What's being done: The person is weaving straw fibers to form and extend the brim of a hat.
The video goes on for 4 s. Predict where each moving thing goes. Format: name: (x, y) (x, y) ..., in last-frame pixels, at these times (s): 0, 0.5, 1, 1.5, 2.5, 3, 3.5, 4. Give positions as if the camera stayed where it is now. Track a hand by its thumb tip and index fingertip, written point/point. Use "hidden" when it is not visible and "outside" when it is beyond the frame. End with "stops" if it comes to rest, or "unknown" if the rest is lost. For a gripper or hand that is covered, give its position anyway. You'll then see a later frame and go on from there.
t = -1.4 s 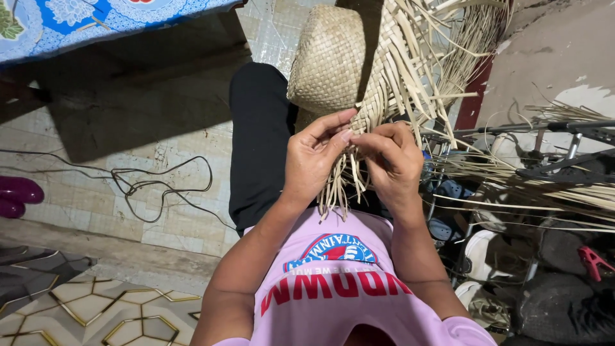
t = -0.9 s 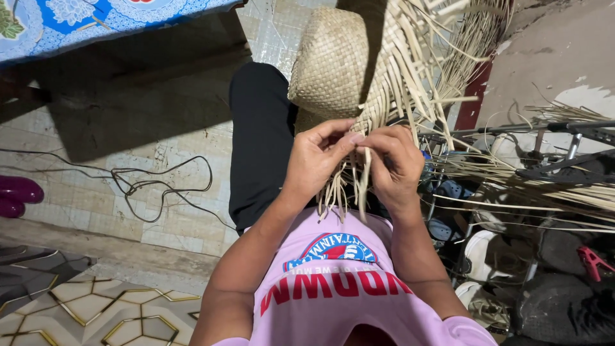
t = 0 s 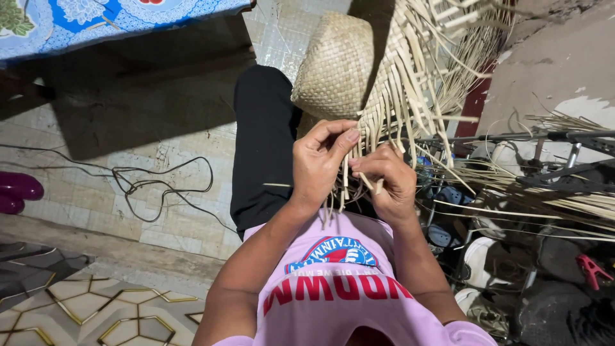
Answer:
partly woven straw hat: (373, 82) (364, 78) (371, 81) (374, 81) (371, 77) (370, 74) (371, 75) (358, 78)
left hand: (358, 134)/(357, 126) (343, 126)/(353, 118) (358, 142)/(355, 126) (357, 138)/(356, 132) (366, 147)/(360, 131) (364, 141)/(359, 132) (357, 131)/(357, 132) (346, 121)/(352, 116)
right hand: (360, 169)/(354, 173) (357, 151)/(362, 145) (353, 152)/(356, 159) (354, 159)/(355, 169) (361, 155)/(362, 156) (360, 159)/(362, 169) (356, 156)/(361, 166) (365, 147)/(365, 148)

